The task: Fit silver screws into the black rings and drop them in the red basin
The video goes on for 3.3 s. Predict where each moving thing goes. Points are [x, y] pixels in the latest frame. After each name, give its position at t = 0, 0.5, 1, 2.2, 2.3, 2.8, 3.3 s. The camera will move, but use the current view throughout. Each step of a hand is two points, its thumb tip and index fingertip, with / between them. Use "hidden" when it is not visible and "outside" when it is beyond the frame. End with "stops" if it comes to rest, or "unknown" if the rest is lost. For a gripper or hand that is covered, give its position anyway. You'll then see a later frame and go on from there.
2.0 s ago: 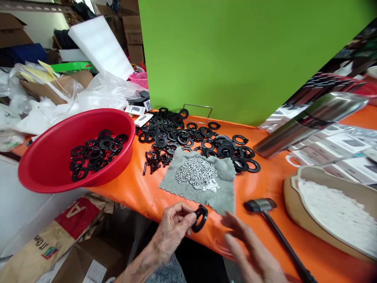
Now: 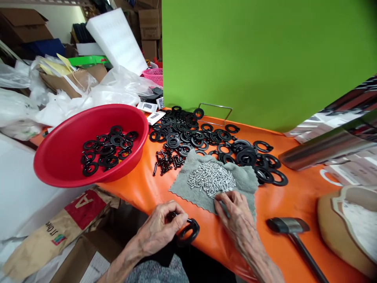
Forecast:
black plastic ring with stem: [188, 231] [188, 234] [189, 235] [190, 218] [191, 222] [196, 231] [194, 230]
silver screw: hidden [206, 227] [196, 228] [196, 217] [203, 223] [214, 212] [207, 223]
left hand: [188, 214]/[184, 225] [189, 216]/[184, 227] [189, 219]/[187, 229] [189, 212]/[192, 220] [188, 210]/[189, 220] [193, 212]/[190, 224] [193, 213]/[190, 224]
right hand: [216, 200]/[214, 202] [212, 225]/[217, 240] [201, 228]/[206, 242] [202, 225]/[204, 233] [207, 223]/[210, 231] [217, 216]/[219, 223] [212, 225]/[210, 226]

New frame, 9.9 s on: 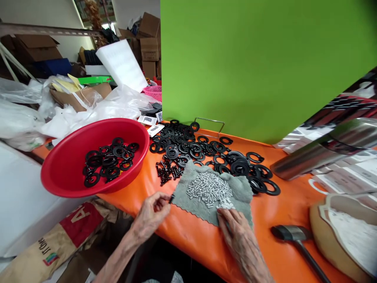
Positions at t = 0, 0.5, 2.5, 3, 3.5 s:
black plastic ring: hidden hidden [200, 149] [198, 175] [197, 230]
short black stem: [171, 200] [188, 218] hidden hidden hidden
left hand: [169, 202]/[170, 199] [190, 218]/[191, 214] [200, 152]/[207, 150] [201, 180]/[203, 182] [196, 241]/[199, 218]
right hand: [220, 216]/[217, 211] [223, 219]/[222, 218] unknown

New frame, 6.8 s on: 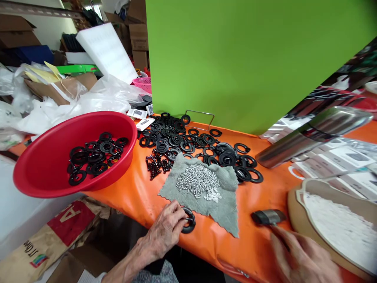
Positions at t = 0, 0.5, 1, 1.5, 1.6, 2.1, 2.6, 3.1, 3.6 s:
black plastic ring: [187, 220] [186, 221] [187, 221] [187, 219] [187, 221] [188, 220] [186, 219] [185, 221] [184, 232]
left hand: [184, 219]/[189, 226] [183, 216]/[183, 223] [187, 218]/[186, 224] [187, 216]/[186, 221] [186, 215]/[186, 220] [186, 214]/[187, 219] [184, 217]/[186, 221] [183, 219]/[189, 222] [185, 246]/[196, 230]

